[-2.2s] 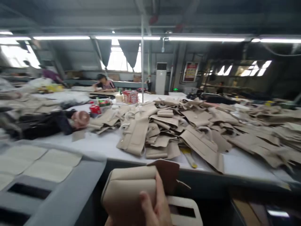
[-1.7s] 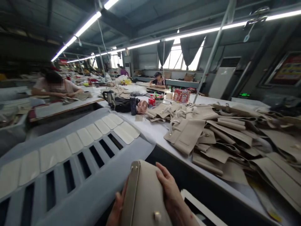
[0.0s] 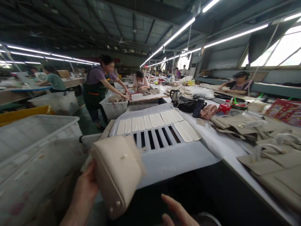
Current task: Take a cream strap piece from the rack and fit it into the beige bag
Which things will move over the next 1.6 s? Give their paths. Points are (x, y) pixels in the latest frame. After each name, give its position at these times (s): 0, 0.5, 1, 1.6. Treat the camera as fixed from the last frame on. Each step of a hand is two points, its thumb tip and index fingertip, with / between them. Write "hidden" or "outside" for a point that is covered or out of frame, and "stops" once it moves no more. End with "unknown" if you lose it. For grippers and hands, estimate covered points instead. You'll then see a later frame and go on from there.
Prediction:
beige bag with open base: (275, 173) (275, 173) (282, 173) outside

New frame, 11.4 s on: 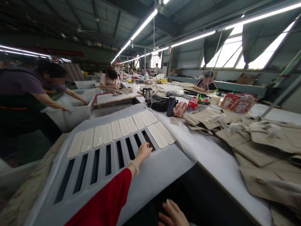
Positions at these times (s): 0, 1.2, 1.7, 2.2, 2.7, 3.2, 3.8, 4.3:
beige bag with open base: hidden hidden hidden hidden (137, 182) outside hidden hidden
cream strap piece: (158, 136) (157, 139) (147, 146) (147, 143) (153, 192) outside hidden hidden
slotted rack with translucent cover: (118, 157) (121, 155) (119, 158) (116, 161) (113, 164) stops
left hand: (152, 146)/(150, 145) (154, 132)/(152, 133) (144, 138)/(146, 140) (141, 132)/(143, 129) (151, 182)/(150, 178) outside outside outside

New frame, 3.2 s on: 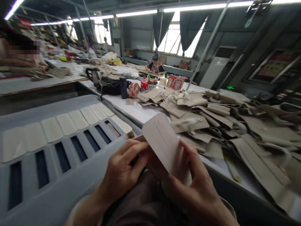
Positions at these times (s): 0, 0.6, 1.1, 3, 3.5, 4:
beige bag with open base: (158, 164) (200, 177) (202, 188) (182, 191) (180, 191) (177, 189)
cream strap piece: (167, 148) (223, 173) (212, 178) (190, 180) (187, 183) (190, 183)
left hand: (147, 155)/(150, 143) (182, 166)/(181, 159) (181, 173)/(181, 171) unknown
right hand: (172, 173)/(181, 142) (223, 192)/(237, 168) (223, 195)/(233, 174) (207, 198)/(202, 177) (201, 200)/(191, 180) (181, 185)/(175, 172)

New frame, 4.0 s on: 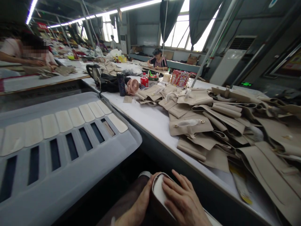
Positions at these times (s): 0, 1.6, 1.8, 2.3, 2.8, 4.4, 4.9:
beige bag with open base: (162, 206) (162, 201) (161, 201) (187, 216) (188, 208) (187, 210) (186, 212)
cream strap piece: (176, 204) (177, 202) (176, 202) (195, 216) (194, 208) (188, 212) (194, 217)
right hand: (168, 202)/(162, 184) (170, 201)/(155, 187) (169, 198)/(153, 187) (169, 203)/(155, 187) (170, 201)/(160, 180) outside outside

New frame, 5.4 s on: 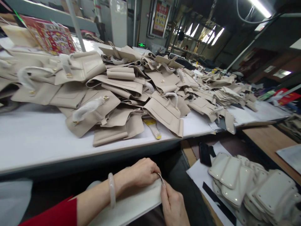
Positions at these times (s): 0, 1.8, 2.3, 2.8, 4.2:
beige bag with open base: (127, 206) (118, 207) (121, 209) (123, 211) (108, 224)
cream strap piece: (129, 204) (124, 205) (122, 208) (124, 207) (105, 223)
left hand: (157, 176)/(160, 182) (141, 187)/(149, 177) (140, 196)/(149, 181) (143, 200)/(149, 186) (93, 182)/(94, 187)

